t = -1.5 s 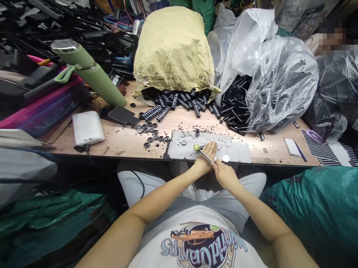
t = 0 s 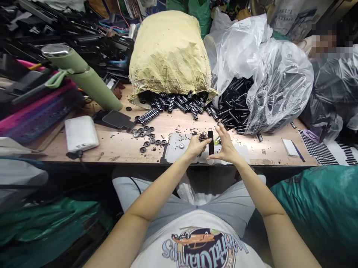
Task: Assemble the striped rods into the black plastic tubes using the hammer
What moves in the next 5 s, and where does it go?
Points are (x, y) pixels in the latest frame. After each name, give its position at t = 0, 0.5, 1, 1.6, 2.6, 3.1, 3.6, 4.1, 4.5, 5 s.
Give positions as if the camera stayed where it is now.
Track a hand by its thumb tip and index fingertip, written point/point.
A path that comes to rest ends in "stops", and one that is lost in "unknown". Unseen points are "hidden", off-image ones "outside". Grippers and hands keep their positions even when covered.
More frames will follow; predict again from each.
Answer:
small hammer with yellow-green head: (232, 152) (232, 152) (232, 152) (232, 152) (215, 150) (224, 150) (231, 155) stops
striped rod: (202, 138) (201, 148) (203, 151) (207, 150) (203, 150) hidden hidden hidden hidden hidden
black plastic tube: (211, 143) (209, 148) (207, 151) (209, 149) (204, 149) hidden hidden hidden hidden hidden
striped rod: hidden hidden hidden hidden hidden hidden (191, 121) (204, 139) (204, 144) (192, 144)
black plastic tube: hidden hidden hidden hidden hidden hidden (230, 124) (212, 134) (216, 139) (212, 158)
left hand: (215, 138)/(207, 139) (205, 133)/(209, 135) (208, 133)/(209, 142) (206, 151)/(210, 147) (211, 154)/(214, 150) unknown
right hand: (205, 156)/(211, 130) (202, 163)/(209, 133) (200, 168)/(206, 135) (222, 152)/(226, 145) (217, 152)/(219, 156) (225, 147)/(227, 147) (227, 122)/(226, 123) (205, 149)/(214, 123) (217, 136)/(215, 135) (205, 171)/(211, 146)

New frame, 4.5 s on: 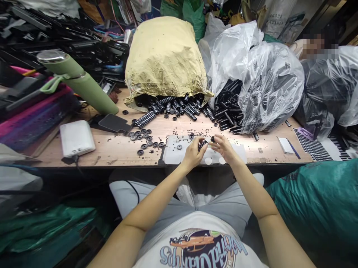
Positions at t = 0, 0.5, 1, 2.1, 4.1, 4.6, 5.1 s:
striped rod: (201, 144) (190, 145) (200, 151) (204, 147) hidden hidden hidden
black plastic tube: (213, 139) (209, 159) (206, 153) (206, 146) hidden hidden hidden
striped rod: hidden hidden hidden hidden (148, 115) (199, 139) (199, 140)
black plastic tube: hidden hidden hidden hidden (227, 116) (206, 137) (215, 140)
left hand: (206, 145)/(207, 140) (196, 145)/(193, 143) (202, 138)/(205, 136) (209, 147)/(208, 141) (180, 120)/(182, 119) (207, 132)/(203, 136) (205, 140)/(206, 138)
right hand: (214, 136)/(212, 135) (203, 171)/(208, 146) (201, 169)/(207, 136) (200, 162)/(206, 139) (226, 119)/(223, 120) (209, 142)/(204, 140) (205, 144)/(213, 132)

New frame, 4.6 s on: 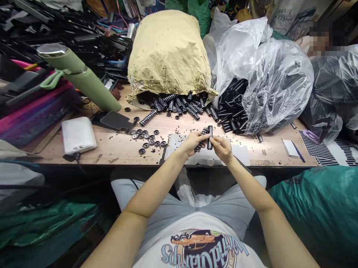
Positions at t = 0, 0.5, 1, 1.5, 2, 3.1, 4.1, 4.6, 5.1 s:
small hammer with yellow-green head: (234, 158) (234, 158) (234, 158) (234, 158) (233, 151) (231, 150) (234, 155) stops
striped rod: (202, 140) (203, 141) (203, 154) (207, 149) (206, 149) hidden hidden hidden hidden
black plastic tube: (210, 137) (219, 141) (207, 153) (209, 148) (208, 148) hidden hidden hidden hidden
striped rod: hidden hidden hidden hidden hidden hidden (210, 128) (203, 137) (204, 146)
black plastic tube: hidden hidden hidden hidden hidden hidden (219, 126) (215, 132) (208, 146)
left hand: (211, 133)/(207, 137) (209, 141)/(209, 138) (208, 139)/(209, 142) (210, 144)/(211, 141) (203, 152)/(209, 147) unknown
right hand: (212, 143)/(207, 140) (208, 146)/(217, 132) (203, 165)/(207, 138) (203, 161)/(208, 138) (232, 151)/(233, 154) (230, 147)/(232, 150) (220, 119)/(223, 121) (207, 147)/(213, 118) (198, 163)/(211, 128)

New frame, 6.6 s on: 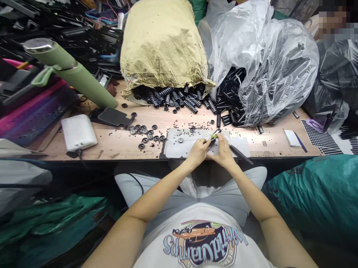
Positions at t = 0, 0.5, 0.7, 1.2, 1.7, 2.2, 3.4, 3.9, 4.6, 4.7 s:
small hammer with yellow-green head: (232, 148) (229, 154) (232, 148) (236, 145) (238, 146) (240, 149) (240, 149) (240, 148) (210, 152) (210, 155)
striped rod: (210, 144) (208, 144) (204, 146) (218, 164) hidden hidden hidden hidden hidden hidden
black plastic tube: (219, 121) (219, 121) (219, 121) (219, 121) (228, 127) (209, 146) (207, 146) (210, 143) (205, 145) (205, 147)
striped rod: hidden hidden hidden hidden hidden (187, 102) (204, 148) (208, 144) (204, 146) (204, 148)
left hand: (208, 147)/(211, 140) (205, 148)/(212, 143) (214, 154)/(214, 142) (220, 148)/(220, 148) (226, 133)/(226, 136) (196, 104)/(189, 99) (208, 134)/(211, 137) (206, 146)/(212, 141) (216, 153)/(218, 142) (213, 151)/(217, 143)
right hand: (211, 152)/(218, 136) (233, 155)/(232, 159) (230, 153)/(226, 156) (236, 147)/(238, 151) (226, 146)/(238, 130) (205, 158)/(214, 132) (203, 160)/(209, 132) (233, 146)/(238, 145) (216, 153)/(216, 156) (213, 154)/(215, 158)

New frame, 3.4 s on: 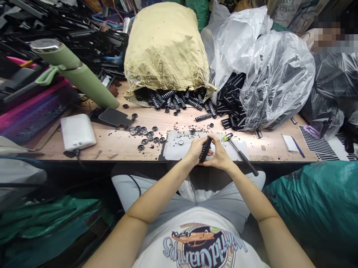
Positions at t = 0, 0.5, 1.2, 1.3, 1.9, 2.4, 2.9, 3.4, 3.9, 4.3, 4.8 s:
small hammer with yellow-green head: (240, 153) (239, 152) (211, 155) (210, 158) (234, 149) (234, 149) (234, 149) (234, 149) (234, 149) (233, 153) (236, 145)
striped rod: (203, 117) (203, 117) (203, 117) (203, 117) (205, 114) (203, 139) (201, 144) (203, 148) (204, 150) (209, 146) (203, 144)
black plastic tube: hidden hidden hidden hidden (226, 125) (214, 138) (210, 143) (206, 148) (206, 150) (211, 144) (206, 143)
left hand: (208, 136)/(211, 140) (206, 149)/(212, 144) (215, 156)/(217, 145) (213, 154)/(217, 146) (211, 116)/(212, 112) (217, 135)/(211, 136) (207, 130)/(209, 129) (207, 133)/(209, 138) (208, 138)/(212, 140) (209, 150)/(213, 142) (202, 146)/(205, 142)
right hand: (202, 163)/(209, 134) (233, 150)/(237, 148) (215, 156)/(215, 159) (212, 157)/(214, 160) (226, 129)/(226, 128) (215, 136)/(217, 123) (202, 158)/(212, 127) (199, 166)/(207, 132) (200, 162)/(209, 137) (215, 156)/(222, 142) (236, 148)/(233, 154)

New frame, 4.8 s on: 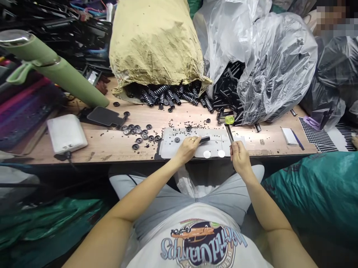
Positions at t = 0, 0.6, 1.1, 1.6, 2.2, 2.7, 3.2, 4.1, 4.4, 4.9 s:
small hammer with yellow-green head: (233, 142) (211, 135) (211, 135) (225, 151) (222, 146) (229, 147) stops
black plastic tube: hidden hidden hidden hidden hidden (218, 121) (193, 142) (173, 115) (185, 120) (202, 144)
striped rod: hidden hidden hidden hidden hidden (161, 110) (161, 110) (161, 110) (156, 110) (191, 138)
left hand: (199, 143)/(202, 138) (196, 145)/(198, 140) (194, 146)/(201, 141) (201, 147)/(205, 140) (204, 147)/(209, 140) (210, 161)/(213, 153) (189, 144)/(186, 141) (156, 115)/(151, 114) (153, 114)/(152, 112) (191, 141)/(194, 134)
right hand: (234, 144)/(231, 150) (206, 138)/(209, 140) (206, 136)/(208, 139) (225, 151)/(226, 156) (221, 149)/(223, 153) (216, 121)/(212, 121) (190, 156)/(190, 132) (166, 114)/(182, 109) (177, 123)/(190, 113) (197, 148)/(206, 134)

